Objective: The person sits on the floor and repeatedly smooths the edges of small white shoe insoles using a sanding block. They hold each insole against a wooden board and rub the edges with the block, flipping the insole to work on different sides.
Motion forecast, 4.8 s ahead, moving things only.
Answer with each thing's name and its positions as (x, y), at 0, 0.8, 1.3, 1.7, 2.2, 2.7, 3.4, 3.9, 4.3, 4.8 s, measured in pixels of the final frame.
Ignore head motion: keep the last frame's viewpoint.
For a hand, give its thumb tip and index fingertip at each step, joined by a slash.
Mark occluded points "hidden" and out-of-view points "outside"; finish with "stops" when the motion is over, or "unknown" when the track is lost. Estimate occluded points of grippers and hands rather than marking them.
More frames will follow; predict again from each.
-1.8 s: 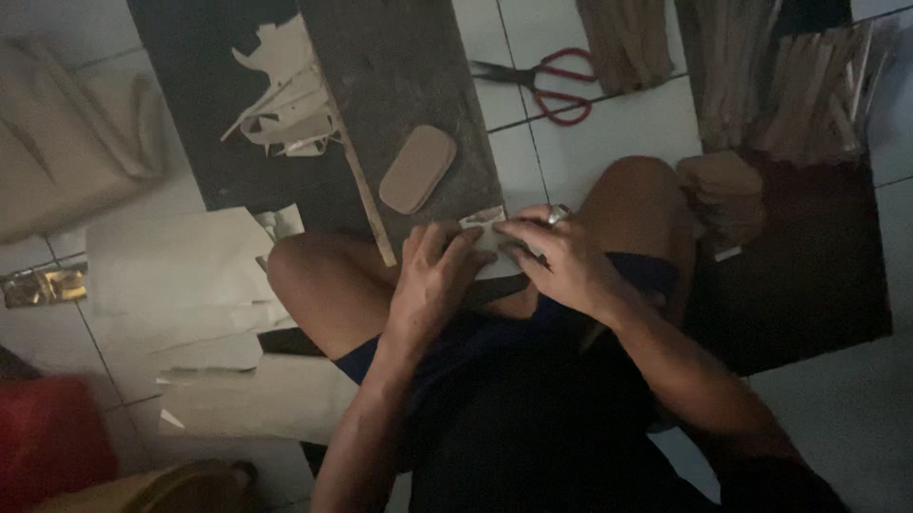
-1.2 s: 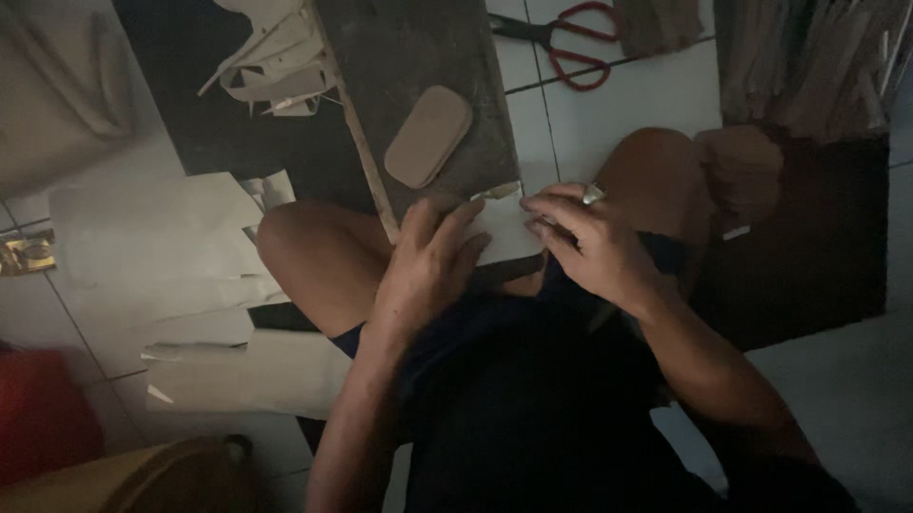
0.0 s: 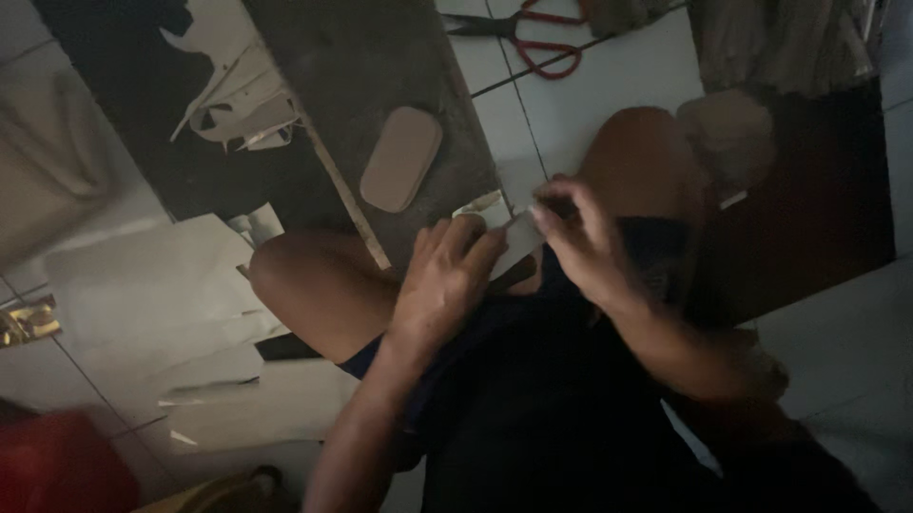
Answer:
small white insole: (515, 242) (535, 235) (540, 239) (527, 255) (532, 249) (532, 250) (531, 253) stops
left hand: (490, 256)/(503, 234) (499, 261)/(518, 237) (502, 251)/(522, 231) (503, 246)/(508, 237) (504, 251)/(500, 230) (504, 250)/(501, 233) stops
right hand: (536, 211)/(537, 193) (531, 207)/(521, 216) (540, 213)/(547, 185) (518, 236)/(523, 231) (515, 233)/(524, 231) (517, 233)/(516, 227) (524, 237)/(525, 230) (524, 237)/(527, 231) (516, 236)/(526, 233) (511, 231)/(518, 232)

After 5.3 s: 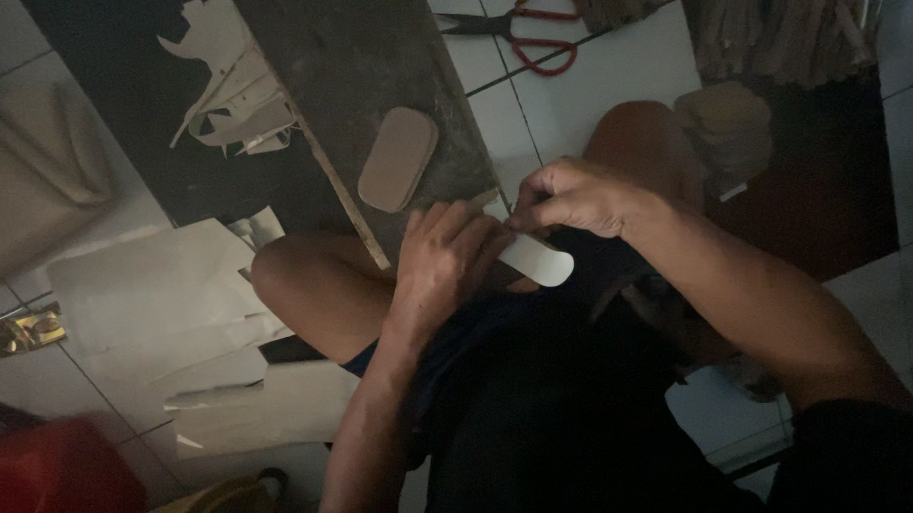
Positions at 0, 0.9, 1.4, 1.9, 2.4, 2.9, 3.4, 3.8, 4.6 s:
small white insole: (531, 255) (529, 260) (528, 264) (525, 266) (524, 266) (524, 265) (524, 265) (524, 265) (516, 267)
right hand: (516, 224)/(517, 222) (531, 227)/(533, 223) (535, 226)/(536, 219) (531, 225)/(532, 220) (527, 229)/(525, 221) (537, 225)/(536, 219) (536, 227)/(540, 220) (523, 226)/(527, 222) (530, 228)/(530, 224)

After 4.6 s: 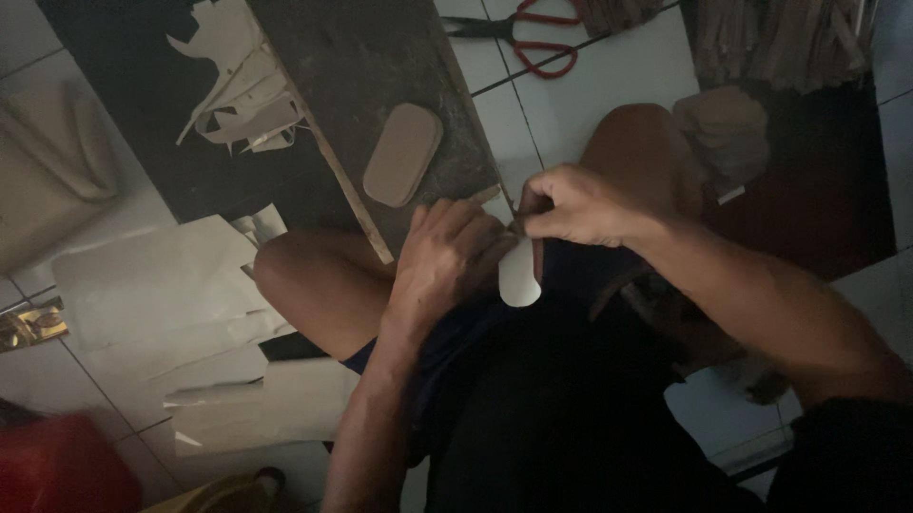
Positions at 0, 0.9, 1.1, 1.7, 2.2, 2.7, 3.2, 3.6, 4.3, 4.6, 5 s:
small white insole: (516, 266) (509, 268) (510, 268) (506, 268) (504, 269) (496, 250) (497, 253) (498, 249) (502, 243) (508, 241) (510, 239)
left hand: (505, 244)/(494, 227) (505, 240)/(497, 231) (505, 245)/(498, 231) (506, 243)/(497, 234) (506, 249)/(499, 231) (497, 226)/(493, 209) (501, 229)/(496, 210) (502, 234)/(496, 216) (499, 234)/(495, 223) (498, 242)/(498, 222) (493, 247)/(507, 228)
right hand: (529, 229)/(530, 225) (518, 225)/(522, 223) (519, 230)/(521, 225) (522, 226)/(525, 223) (532, 236)/(534, 229) (512, 211)/(516, 213) (514, 215)/(521, 215) (520, 219)/(519, 220) (514, 217)/(519, 218) (525, 220)/(528, 214) (520, 221)/(530, 218)

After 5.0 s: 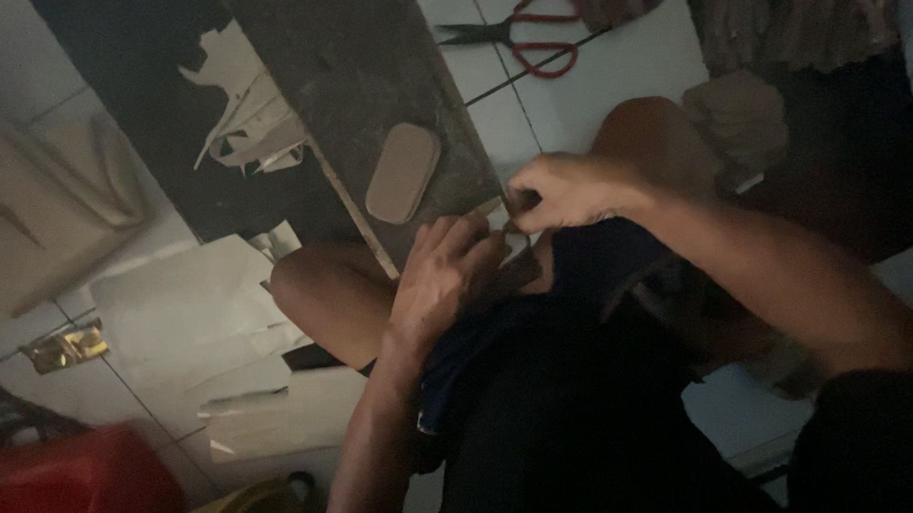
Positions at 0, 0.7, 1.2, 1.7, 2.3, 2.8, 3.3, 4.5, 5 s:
dark hammer: (642, 299) hidden hidden hidden (653, 286) (600, 225) (537, 225) (543, 217) (562, 221)
left hand: (490, 255)/(503, 236) (501, 251)/(502, 221) (498, 252)/(509, 236) (506, 260)/(515, 231) (489, 271)/(491, 232) (492, 281)/(497, 244) (493, 275)/(495, 249) (498, 270)/(499, 250) (501, 278)/(499, 253)
right hand: (519, 226)/(531, 222) (503, 206)/(514, 208) (509, 197)/(511, 211) (508, 183)/(519, 191) (625, 284)/(653, 264) (586, 257)/(589, 248) (530, 230)/(528, 202) (535, 230)/(540, 218) (545, 236)/(546, 199)

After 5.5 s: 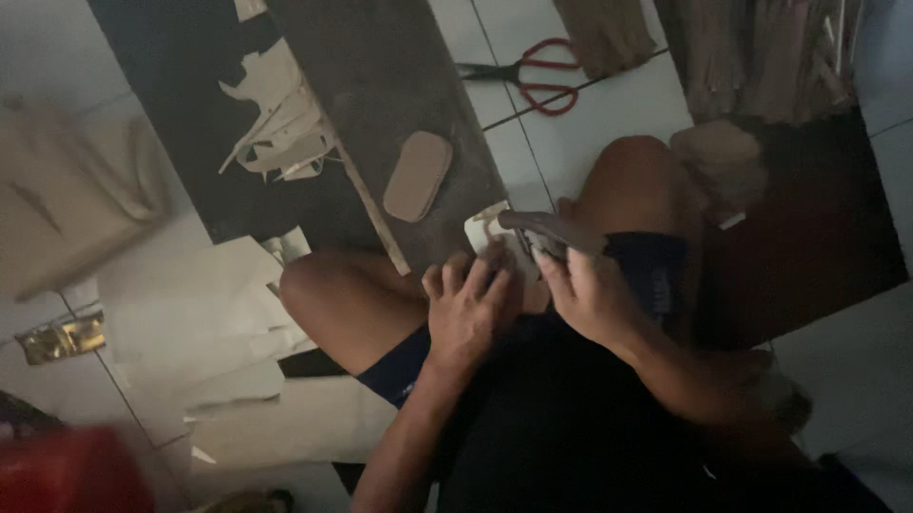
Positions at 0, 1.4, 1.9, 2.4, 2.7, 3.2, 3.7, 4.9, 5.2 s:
small white insole: (514, 252) (515, 254) (524, 253) (529, 254) (527, 255) (529, 254) (532, 254) (536, 258) (538, 260)
dark hammer: (556, 238) hidden (625, 311) stops
left hand: (504, 293)/(506, 264) (496, 244)/(497, 214) (507, 255)/(507, 237) (506, 253)/(501, 238) (509, 251)/(501, 236) (509, 250)/(499, 237) stops
right hand: (546, 264)/(553, 230) (541, 246)/(537, 232) (531, 244)/(530, 240) (521, 242)/(526, 240) (524, 243)/(527, 240) (525, 242)/(528, 241) (522, 240)/(526, 239) (518, 238)/(527, 239) (530, 241)/(531, 236)

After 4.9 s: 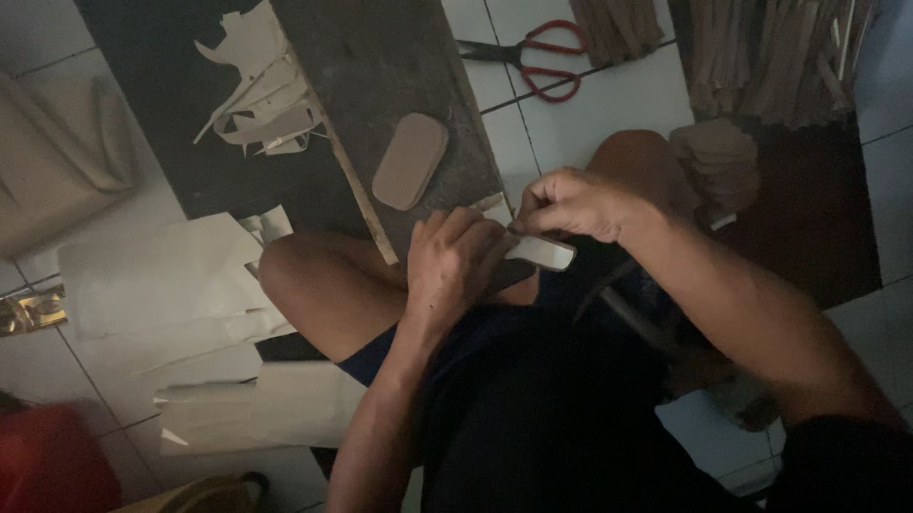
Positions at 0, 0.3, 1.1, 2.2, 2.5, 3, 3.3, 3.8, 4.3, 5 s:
small white insole: (534, 249) (535, 252) (532, 256) (523, 263) (525, 264) (516, 255) (511, 258) stops

